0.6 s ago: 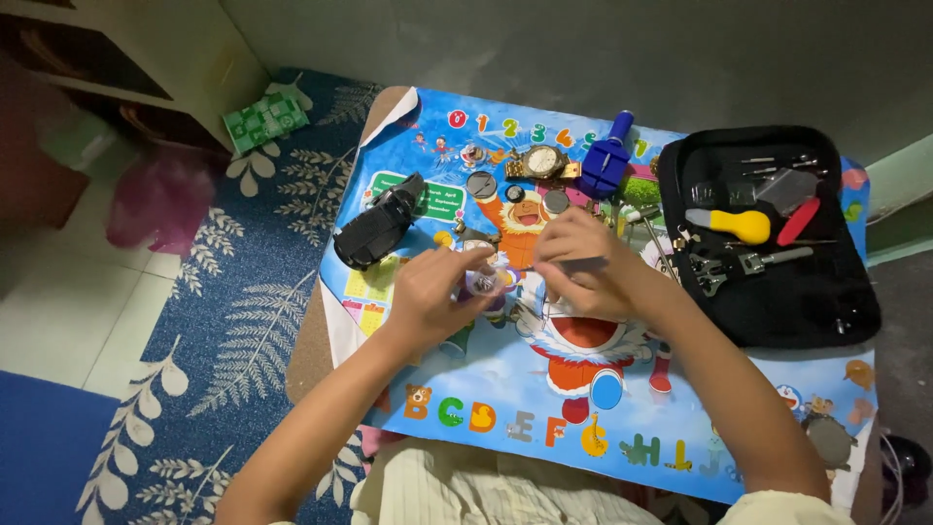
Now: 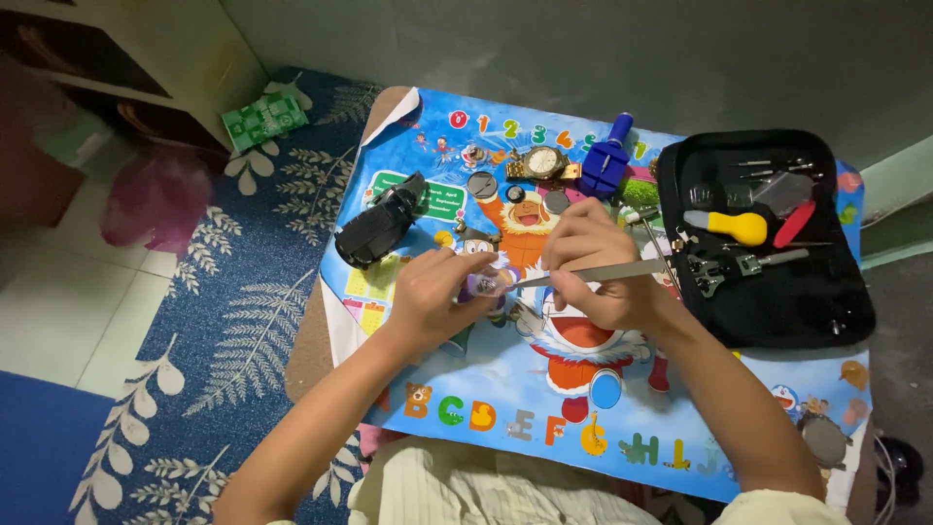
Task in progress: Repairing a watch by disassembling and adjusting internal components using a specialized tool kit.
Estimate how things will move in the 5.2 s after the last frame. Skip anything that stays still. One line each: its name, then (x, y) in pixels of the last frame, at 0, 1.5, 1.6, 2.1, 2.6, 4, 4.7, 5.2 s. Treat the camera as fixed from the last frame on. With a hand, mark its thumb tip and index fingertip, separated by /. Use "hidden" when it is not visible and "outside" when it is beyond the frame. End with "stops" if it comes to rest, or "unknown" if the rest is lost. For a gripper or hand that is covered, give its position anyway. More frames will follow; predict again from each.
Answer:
metal tweezers: (592, 274) (562, 319) (561, 315) (604, 303) (582, 274) (540, 255) (537, 250) (545, 259)
black eye loupe: (367, 241) (367, 241) (367, 241) (367, 241) (367, 241) hidden (404, 229) (427, 231)
left hand: (494, 286)/(495, 254) (495, 289)/(492, 259) (496, 289)/(493, 259) (498, 287)/(494, 259) (502, 298)/(498, 261) (450, 250)/(435, 212) (406, 216)/(400, 198) (409, 225)/(420, 210)
right hand: (547, 272)/(567, 311) (540, 295)/(541, 303) (533, 295)/(535, 302) (566, 281)/(592, 301) (584, 277)/(605, 282) (540, 266)/(565, 264) stops

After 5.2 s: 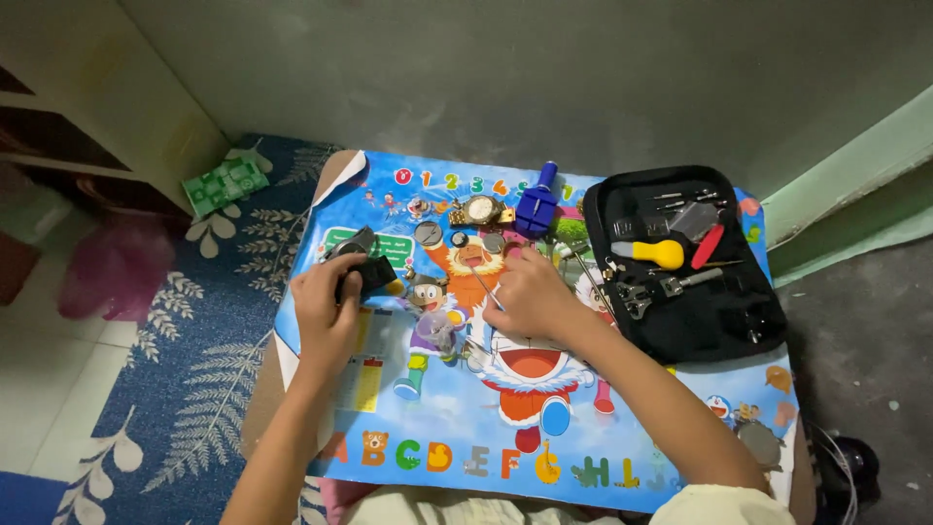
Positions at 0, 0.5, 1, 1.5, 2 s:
metal tweezers: (490, 293) (489, 288) (506, 289) (505, 287) (504, 280)
black eye loupe: (370, 276) (378, 276) (368, 286) (363, 293) (383, 296)
left hand: (354, 271)/(363, 256) (376, 274)/(378, 257) (377, 283)/(367, 281) (346, 279)/(339, 300) (405, 305)/(380, 304)

